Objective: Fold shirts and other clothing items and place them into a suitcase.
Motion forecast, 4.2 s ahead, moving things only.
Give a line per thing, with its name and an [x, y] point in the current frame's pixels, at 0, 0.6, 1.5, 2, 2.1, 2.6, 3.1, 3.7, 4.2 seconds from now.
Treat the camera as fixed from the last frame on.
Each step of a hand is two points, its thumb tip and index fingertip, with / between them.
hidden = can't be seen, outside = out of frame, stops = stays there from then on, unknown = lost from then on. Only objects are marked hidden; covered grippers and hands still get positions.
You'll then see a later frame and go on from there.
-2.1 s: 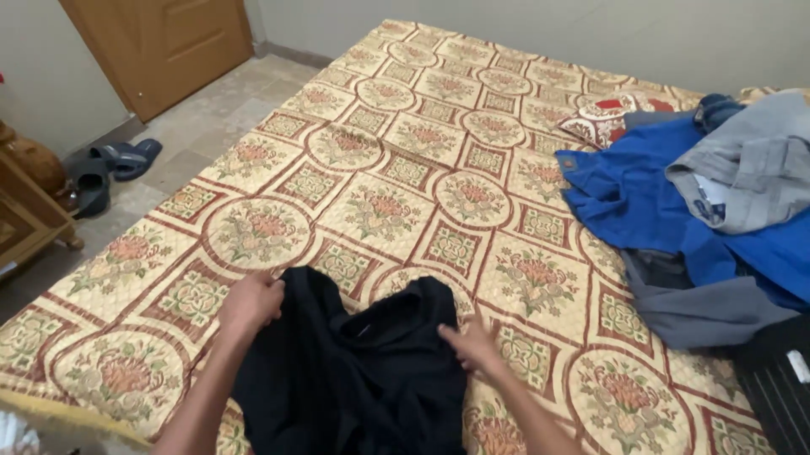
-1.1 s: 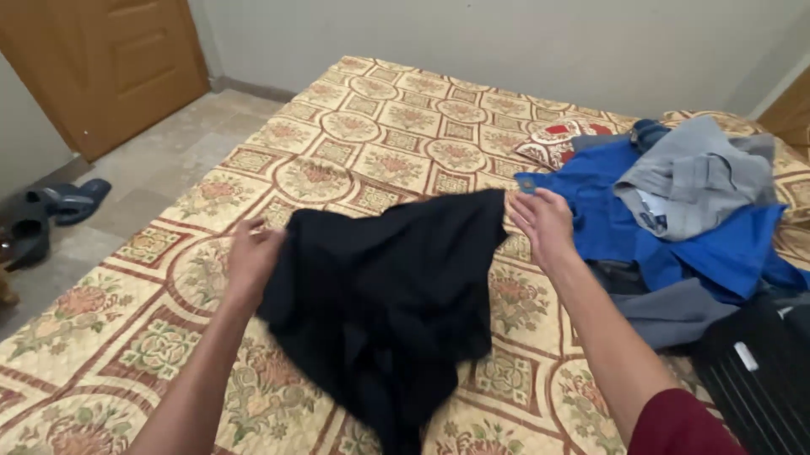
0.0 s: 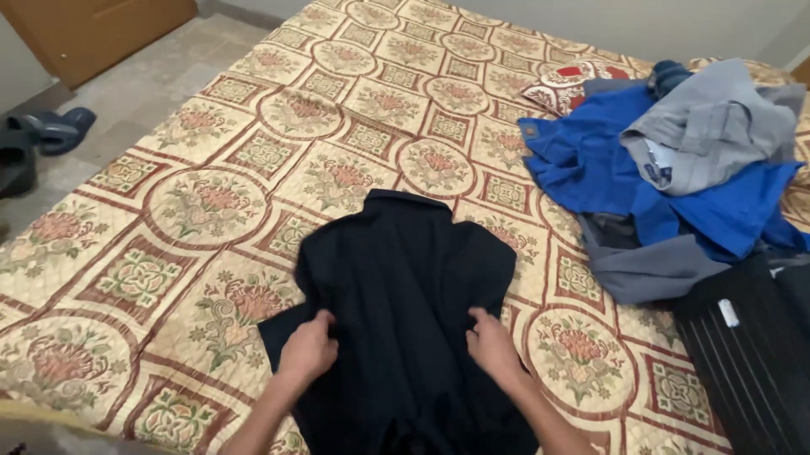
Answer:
black short-sleeved button-up shirt: [399, 329] [402, 312] [433, 331] [437, 314] [422, 303] [437, 184] [433, 180] [428, 182] [432, 253]
left hand: [334, 339]/[326, 312] [332, 299]/[326, 303] [330, 265]/[294, 246] [320, 248]/[307, 259] [307, 231]/[298, 201] [370, 186]/[352, 183] [353, 206]/[346, 205] [355, 242]/[371, 211] [311, 341]/[325, 321]
right hand: [467, 334]/[478, 307] [469, 283]/[492, 258] [529, 261]/[551, 248] [531, 258]/[534, 272] [532, 268]/[531, 276] [503, 193]/[504, 195] [494, 272]/[486, 253] [481, 277]/[476, 257] [520, 377]/[496, 344]

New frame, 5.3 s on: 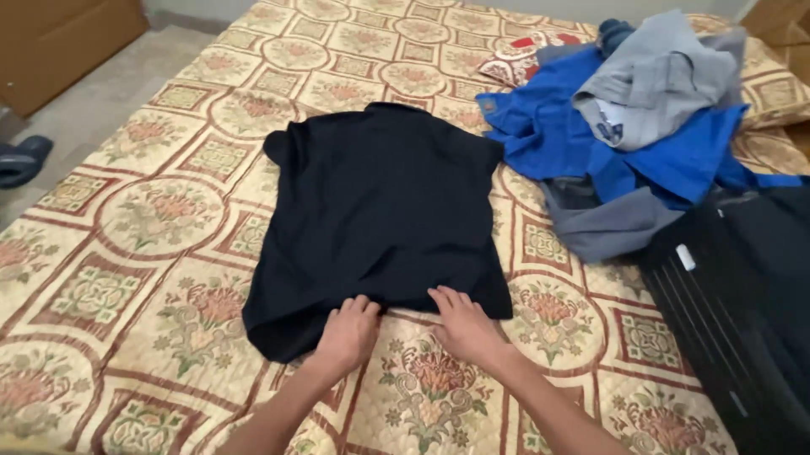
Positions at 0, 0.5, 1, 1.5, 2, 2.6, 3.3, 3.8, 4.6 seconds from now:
black short-sleeved button-up shirt: [380, 225] [389, 219] [388, 210] [386, 221] [398, 229] [396, 231] [397, 235] [398, 250] [389, 262]
left hand: [383, 332]/[385, 313] [385, 312]/[386, 313] [382, 329]/[389, 311] [339, 310]/[343, 262] [272, 331]/[287, 323] [321, 343]/[331, 329] [402, 352]/[401, 330] [348, 390]/[353, 373] [278, 308]/[256, 284]
right hand: [442, 325]/[435, 294] [460, 324]/[453, 319] [413, 268]/[413, 238] [465, 292]/[473, 277] [542, 348]/[531, 335] [489, 353]/[483, 334] [469, 376]/[466, 345] [492, 384]/[467, 359] [505, 297]/[531, 283]

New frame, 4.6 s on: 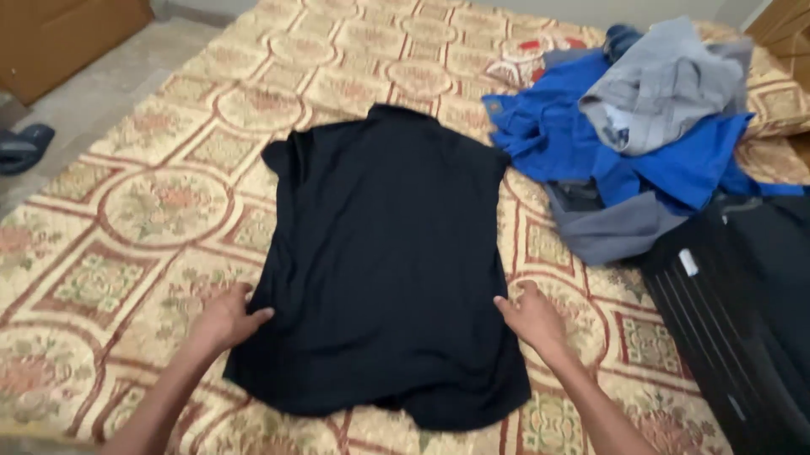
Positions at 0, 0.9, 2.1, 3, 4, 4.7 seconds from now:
black short-sleeved button-up shirt: [383, 265] [388, 265] [395, 266] [379, 334] [359, 302] [371, 294]
left hand: [270, 312]/[247, 287] [272, 399]/[302, 366] [276, 264]/[285, 236] outside/[248, 446] [445, 313]/[448, 275] [476, 295]/[466, 259]
right hand: [499, 301]/[524, 286] [482, 422]/[470, 369] [498, 294]/[495, 271] [488, 453]/[477, 434] [485, 316]/[478, 296] [496, 281]/[498, 278]

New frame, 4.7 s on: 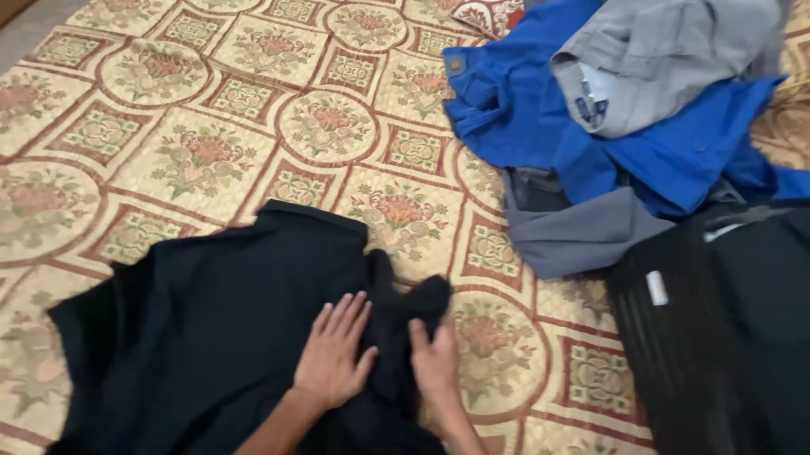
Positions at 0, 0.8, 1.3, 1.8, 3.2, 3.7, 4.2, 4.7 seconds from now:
black short-sleeved button-up shirt: [240, 348] [269, 381] [190, 331] [231, 333] [240, 327] [216, 347] [234, 378] [221, 424]
left hand: [375, 351]/[366, 302] [38, 319]/[29, 316] outside [203, 265]/[198, 221] [129, 228]/[127, 209] [112, 384]/[110, 367] [49, 435]/[39, 429] outside
right hand: [413, 322]/[420, 313] [270, 357]/[262, 336] [197, 316]/[201, 285] [361, 283]/[382, 254] [384, 260]/[399, 233] [358, 443]/[396, 445] outside outside

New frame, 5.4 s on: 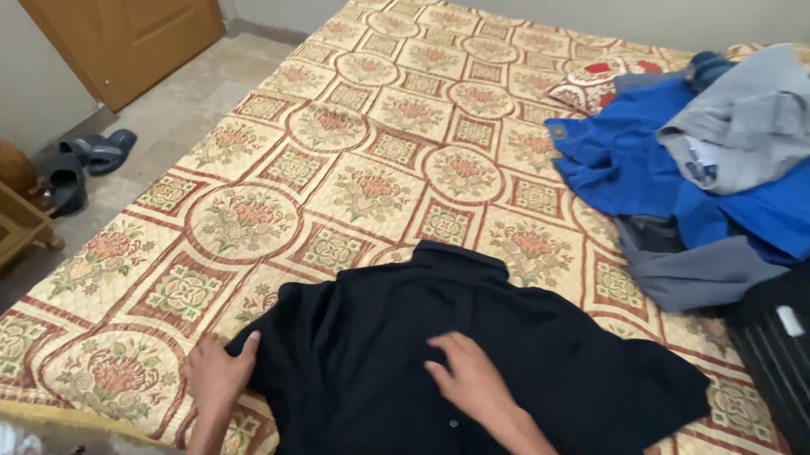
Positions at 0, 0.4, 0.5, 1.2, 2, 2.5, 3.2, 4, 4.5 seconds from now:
black short-sleeved button-up shirt: [449, 369] [451, 356] [449, 348] [459, 341] [456, 362] [448, 362] [452, 374] [505, 392] [446, 379]
left hand: [256, 339]/[213, 331] [271, 327]/[269, 332] [243, 336]/[236, 340] [360, 361]/[364, 310] [362, 342]/[358, 303] [416, 353]/[418, 315] [618, 393]/[609, 347] [570, 344]/[581, 331] [594, 394]/[600, 391]
right hand: [430, 366]/[434, 345] [319, 338]/[326, 301] [315, 334]/[324, 295] [406, 295]/[404, 295] [369, 354]/[375, 318] [435, 340]/[440, 314] [673, 395]/[717, 406] [574, 418]/[586, 400] outside/[629, 449]

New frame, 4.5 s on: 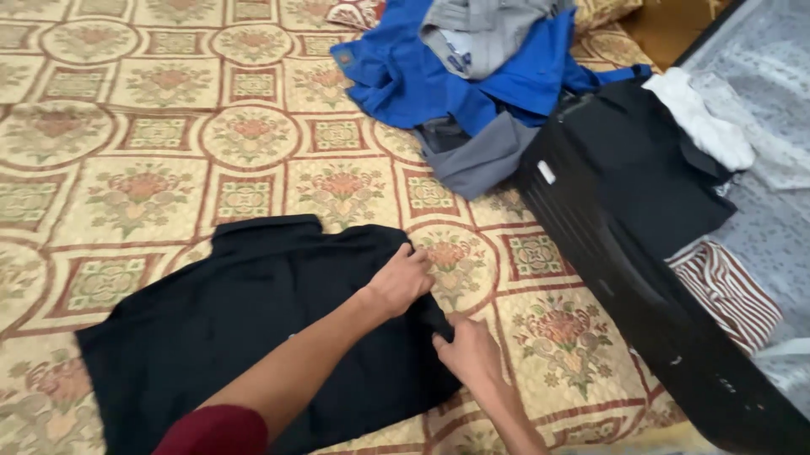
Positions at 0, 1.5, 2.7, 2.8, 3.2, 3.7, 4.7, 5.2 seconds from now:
black short-sleeved button-up shirt: [266, 348] [252, 367] [294, 356] [288, 364] [298, 367] [286, 371] [286, 349] [304, 373]
left hand: [411, 291]/[417, 286] [105, 354]/[90, 362] [238, 439]/[200, 411] [223, 429]/[187, 408] [287, 326]/[275, 325] [280, 369]/[262, 333] outside/[225, 401] outside/[221, 437]
right hand: [435, 338]/[446, 323] outside/[125, 449] [348, 400]/[349, 385] [330, 384]/[348, 378] [316, 325]/[332, 315] [310, 335]/[316, 301] [400, 378]/[363, 362] [420, 400]/[387, 395]

